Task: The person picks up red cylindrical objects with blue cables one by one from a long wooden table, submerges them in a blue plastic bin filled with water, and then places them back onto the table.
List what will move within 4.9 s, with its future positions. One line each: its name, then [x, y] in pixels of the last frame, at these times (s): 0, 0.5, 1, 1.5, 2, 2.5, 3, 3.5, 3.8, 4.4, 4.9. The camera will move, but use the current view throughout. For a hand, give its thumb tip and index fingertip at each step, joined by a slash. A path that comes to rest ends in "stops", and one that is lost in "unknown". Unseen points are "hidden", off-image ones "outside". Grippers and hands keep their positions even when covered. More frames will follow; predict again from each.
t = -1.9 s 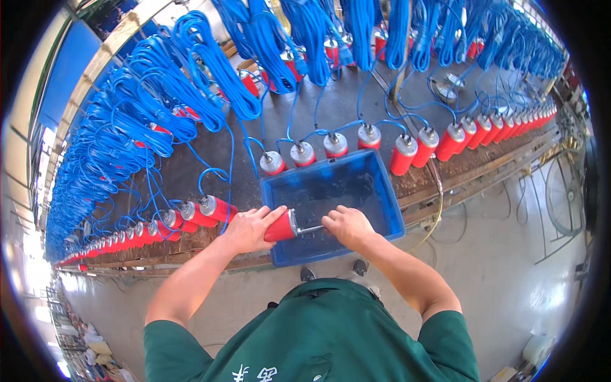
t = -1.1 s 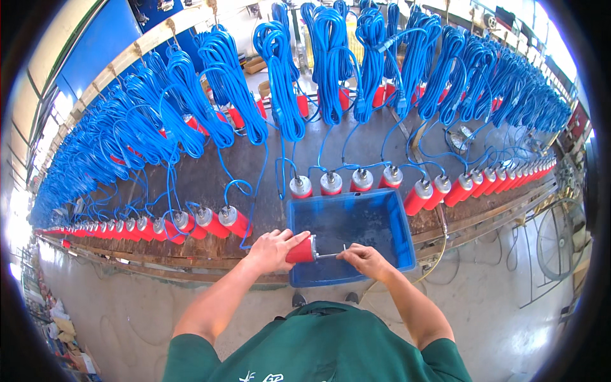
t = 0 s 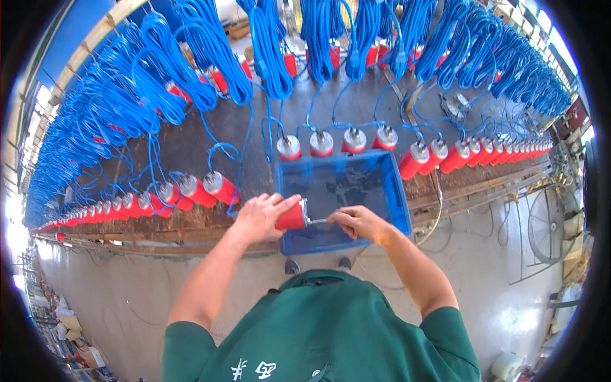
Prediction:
red cylinder with blue cable: [284, 215] [289, 218] [288, 218] [290, 218] [290, 217] [291, 220] [281, 220] [241, 191] [251, 183] stops
metal T-handle wrench: [320, 221] [316, 226] [316, 225] [318, 226] [317, 226] [316, 212] [317, 220] [358, 219] [391, 228] [422, 227] hidden
left hand: [282, 228]/[300, 192] [283, 230]/[302, 196] [283, 230]/[303, 196] [284, 229]/[305, 196] [284, 230]/[305, 196] [284, 230]/[301, 196] [261, 218]/[260, 213] [249, 184]/[230, 172] [263, 179]/[245, 164] [265, 182]/[243, 163] [264, 217]/[257, 209]
right hand: [337, 214]/[329, 217] [322, 226]/[328, 224] [322, 228]/[325, 222] [325, 233]/[329, 222] [322, 231]/[326, 221] [303, 217]/[309, 207] [300, 232]/[306, 205] [344, 222]/[349, 201] [377, 227]/[384, 212] [412, 223]/[414, 217] [434, 199]/[441, 196]

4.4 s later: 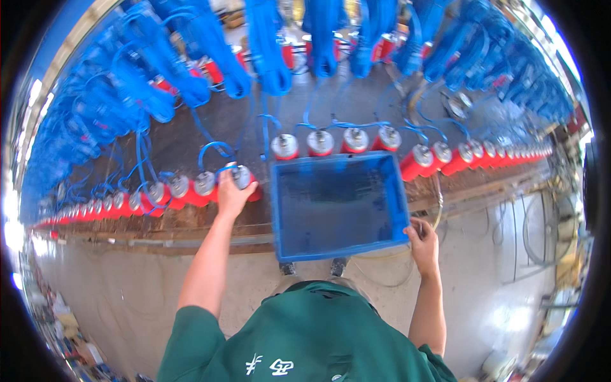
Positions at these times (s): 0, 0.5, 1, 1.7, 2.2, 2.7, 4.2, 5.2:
blue plastic bin: [339, 205] [339, 205] [335, 203] [336, 208] [365, 219] [415, 211] [454, 186] [451, 176]
metal air nozzle with yellow hose: [437, 189] [431, 184] [433, 187] [412, 203] [438, 216] [479, 207] [508, 184] [509, 174]
left hand: [255, 180]/[232, 161] [255, 218]/[248, 208] [265, 221]/[257, 207] [280, 229]/[270, 201] [312, 240]/[303, 211] [381, 233]/[372, 206] [442, 198]/[434, 176] [443, 185]/[435, 164]
right hand: [409, 225]/[411, 218] [431, 196]/[438, 193] [421, 206]/[425, 201] [398, 221]/[405, 217] [424, 231]/[428, 229] [466, 218]/[468, 216] [496, 192]/[496, 194] [497, 178]/[499, 182]

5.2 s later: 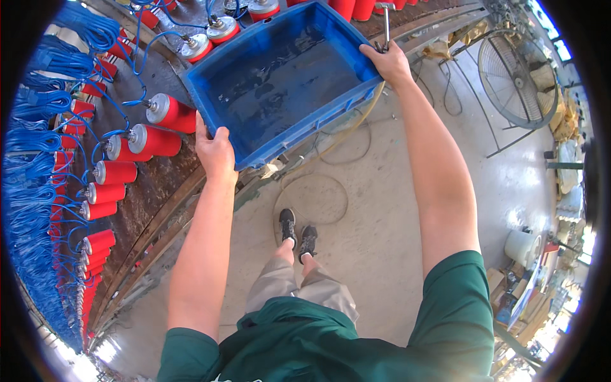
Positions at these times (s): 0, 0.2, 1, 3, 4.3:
metal air nozzle with yellow hose: [387, 26] [405, 37] hidden [398, 36] hidden
left hand: [224, 126]/[205, 105] [230, 128]/[208, 108] [210, 136]/[191, 122] [258, 250]/[253, 244] [113, 211]/[101, 222]
right hand: [361, 44]/[381, 46] [392, 44]/[403, 56] unknown

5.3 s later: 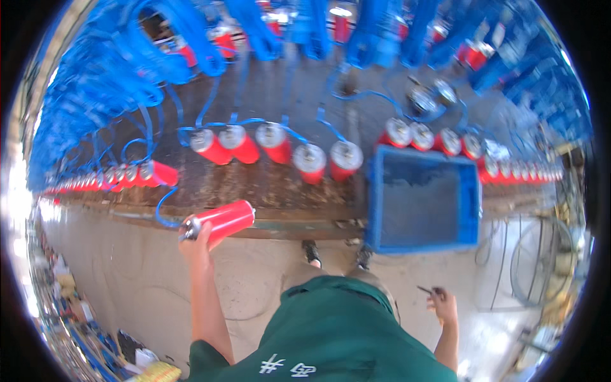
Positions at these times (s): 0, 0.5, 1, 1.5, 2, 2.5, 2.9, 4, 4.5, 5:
metal T-handle wrench: [430, 291] [444, 245] [414, 214] [412, 207] [415, 206] [408, 209] [410, 206] [416, 196] [419, 196] [414, 206]
red cylinder with blue cable: [221, 222] [355, 216] [355, 213] [353, 212] [355, 212] [360, 215] [366, 214] [374, 211] [373, 209] [369, 216]
left hand: [209, 218]/[196, 211] [327, 202]/[335, 200] [328, 194]/[338, 195] [325, 193]/[338, 193] [328, 193]/[339, 192] [336, 197]/[342, 195] [344, 199]/[348, 196] [350, 196]/[354, 192] [350, 195]/[355, 190] [343, 202]/[346, 198]
right hand: [434, 292]/[433, 287] [460, 248]/[455, 240] [425, 219]/[425, 206] [424, 209]/[423, 197] [430, 203]/[419, 205] [424, 194]/[415, 211] [424, 194]/[419, 215] [427, 184]/[421, 188] [429, 182]/[426, 194] [429, 204]/[424, 201]

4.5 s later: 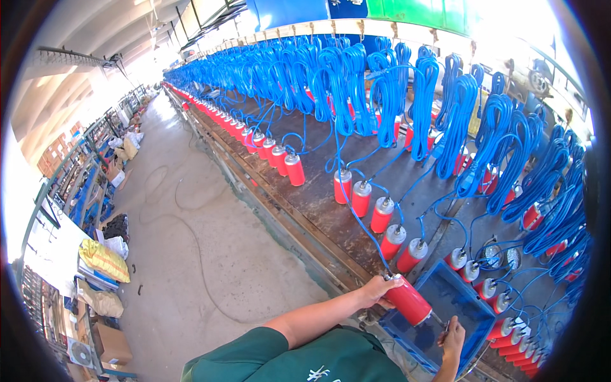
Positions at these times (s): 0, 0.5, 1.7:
metal T-handle wrench: [440, 322] [433, 320] [429, 313]
red cylinder with blue cable: [407, 300] [399, 303] [395, 294]
left hand: [402, 277]/[405, 282] [393, 279]/[396, 282] [391, 269]/[394, 276]
right hand: [455, 316]/[446, 324] [444, 326]/[442, 323] [436, 320]/[433, 322]

